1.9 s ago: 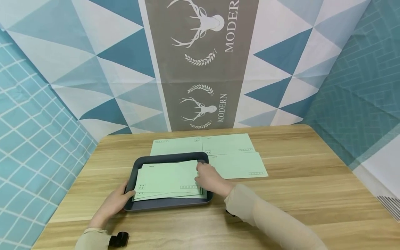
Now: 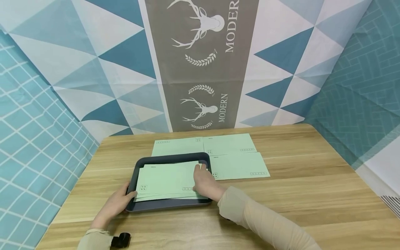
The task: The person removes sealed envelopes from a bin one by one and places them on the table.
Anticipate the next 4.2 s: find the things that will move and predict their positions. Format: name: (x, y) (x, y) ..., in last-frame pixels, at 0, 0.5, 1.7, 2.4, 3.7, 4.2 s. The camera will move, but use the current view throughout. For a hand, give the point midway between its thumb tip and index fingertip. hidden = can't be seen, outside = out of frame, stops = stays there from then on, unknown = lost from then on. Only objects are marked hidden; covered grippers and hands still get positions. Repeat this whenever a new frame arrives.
light green envelope: (169, 178) (169, 178) (177, 175) (191, 167) (234, 164) (247, 168)
right hand: (191, 179) (189, 179) (201, 167) (216, 171) (261, 173) (273, 176)

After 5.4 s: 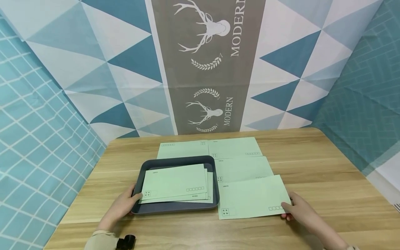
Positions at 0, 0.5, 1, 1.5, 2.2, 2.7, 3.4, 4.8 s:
right hand: (281, 205) (282, 205) (286, 202) (287, 204) (285, 208) (265, 192) (213, 183) (200, 178)

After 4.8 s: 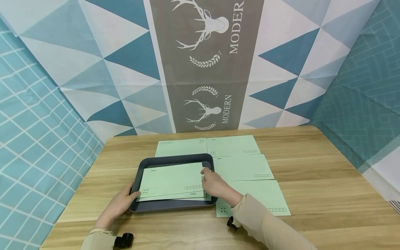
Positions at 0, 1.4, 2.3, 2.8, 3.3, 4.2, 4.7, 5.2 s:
light green envelope: (173, 179) (172, 179) (172, 179) (173, 182) (179, 179) (192, 182) (198, 188) (206, 195)
right hand: (198, 176) (192, 181) (193, 181) (198, 185) (203, 183) (218, 186) (226, 191) (233, 196)

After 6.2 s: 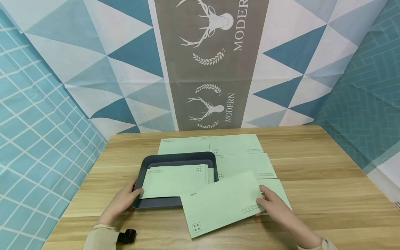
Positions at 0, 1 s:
light green envelope: (223, 203) (241, 219)
right hand: (252, 199) (275, 223)

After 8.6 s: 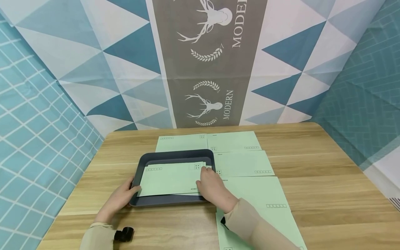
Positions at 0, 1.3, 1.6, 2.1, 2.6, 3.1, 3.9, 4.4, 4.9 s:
light green envelope: (173, 178) (173, 179) (173, 180) (173, 178) (173, 178) (172, 178) (177, 177) (182, 173) (185, 172)
right hand: (196, 178) (193, 179) (194, 176) (197, 176) (197, 174) (194, 171) (200, 168) (207, 165) (211, 163)

